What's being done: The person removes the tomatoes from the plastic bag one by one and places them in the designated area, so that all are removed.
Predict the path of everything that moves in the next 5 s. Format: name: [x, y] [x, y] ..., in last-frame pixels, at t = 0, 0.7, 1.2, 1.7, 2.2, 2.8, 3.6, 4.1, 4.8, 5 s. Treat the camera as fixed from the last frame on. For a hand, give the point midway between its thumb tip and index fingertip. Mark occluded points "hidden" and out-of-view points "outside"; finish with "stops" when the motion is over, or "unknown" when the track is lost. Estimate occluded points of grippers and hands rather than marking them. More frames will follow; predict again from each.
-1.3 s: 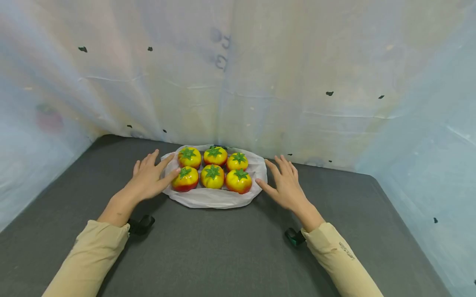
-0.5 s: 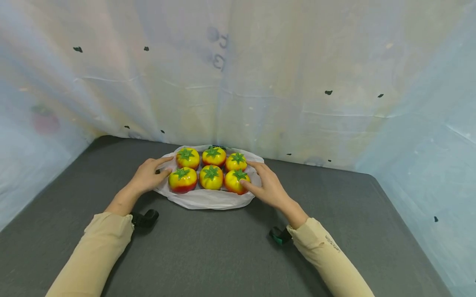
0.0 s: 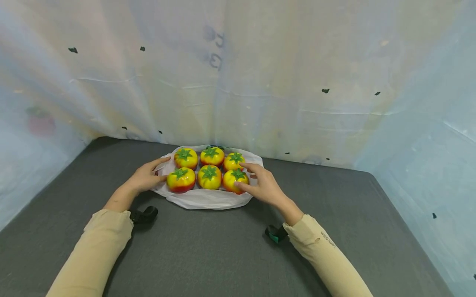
yellow-red tomato: [235, 181] [235, 181] [242, 174] [260, 161] [275, 159] [276, 165] stops
right hand: [235, 176] [233, 181] [241, 175] [261, 161] [275, 158] [277, 163] [278, 157] [248, 151] [232, 159] [232, 161]

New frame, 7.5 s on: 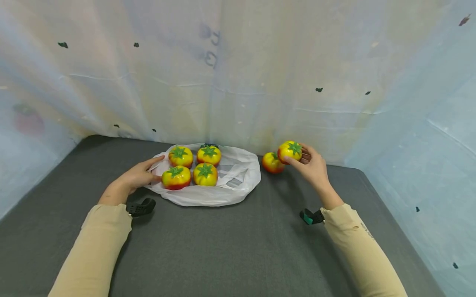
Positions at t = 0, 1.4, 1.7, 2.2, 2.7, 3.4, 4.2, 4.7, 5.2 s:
yellow-red tomato: [289, 152] [298, 167] stops
right hand: [290, 150] [299, 165] [298, 164] [298, 163] [296, 154] [275, 151] [251, 153] [239, 156] [224, 160]

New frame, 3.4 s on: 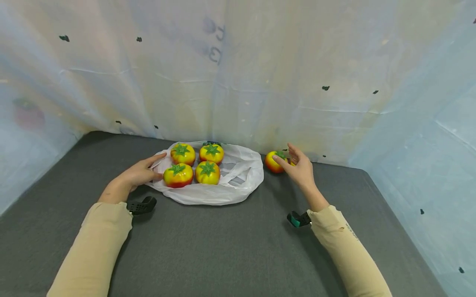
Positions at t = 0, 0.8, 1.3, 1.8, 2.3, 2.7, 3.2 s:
right hand: [279, 150] [254, 152] [242, 154] [227, 159] [215, 165] [208, 169] [205, 172]

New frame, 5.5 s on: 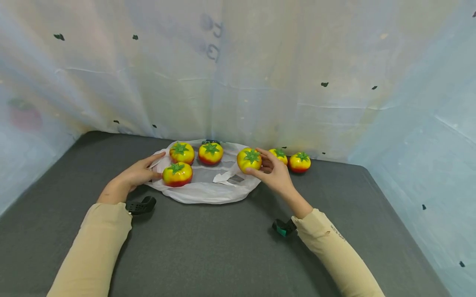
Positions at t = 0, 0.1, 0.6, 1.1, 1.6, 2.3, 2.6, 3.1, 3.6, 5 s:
yellow-red tomato: [249, 160] [252, 160] [265, 157] [278, 157] [291, 155] [307, 155] [315, 155] [324, 156] [327, 161] [324, 166]
right hand: [249, 160] [251, 160] [265, 156] [278, 156] [290, 155] [307, 154] [316, 154] [325, 155] [329, 159] [328, 163]

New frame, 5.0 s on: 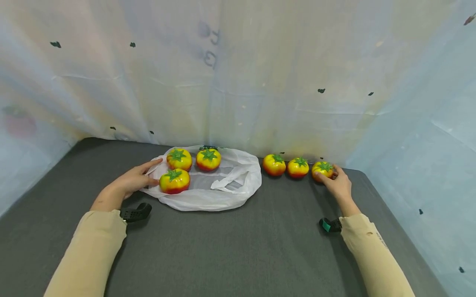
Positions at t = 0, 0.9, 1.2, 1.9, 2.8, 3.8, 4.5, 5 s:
right hand: [325, 168] [320, 158] [309, 154] [280, 150] [247, 149] [222, 151] [209, 155] [206, 154]

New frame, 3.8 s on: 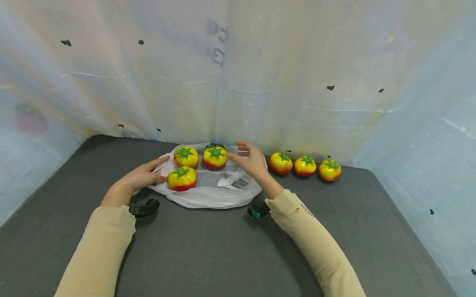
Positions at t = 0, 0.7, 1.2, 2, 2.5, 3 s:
yellow-red tomato: [215, 158] [215, 158] [214, 157] [216, 159] [220, 161] [228, 164]
right hand: [229, 149] [216, 153] [212, 152] [215, 155] [218, 158] [228, 161]

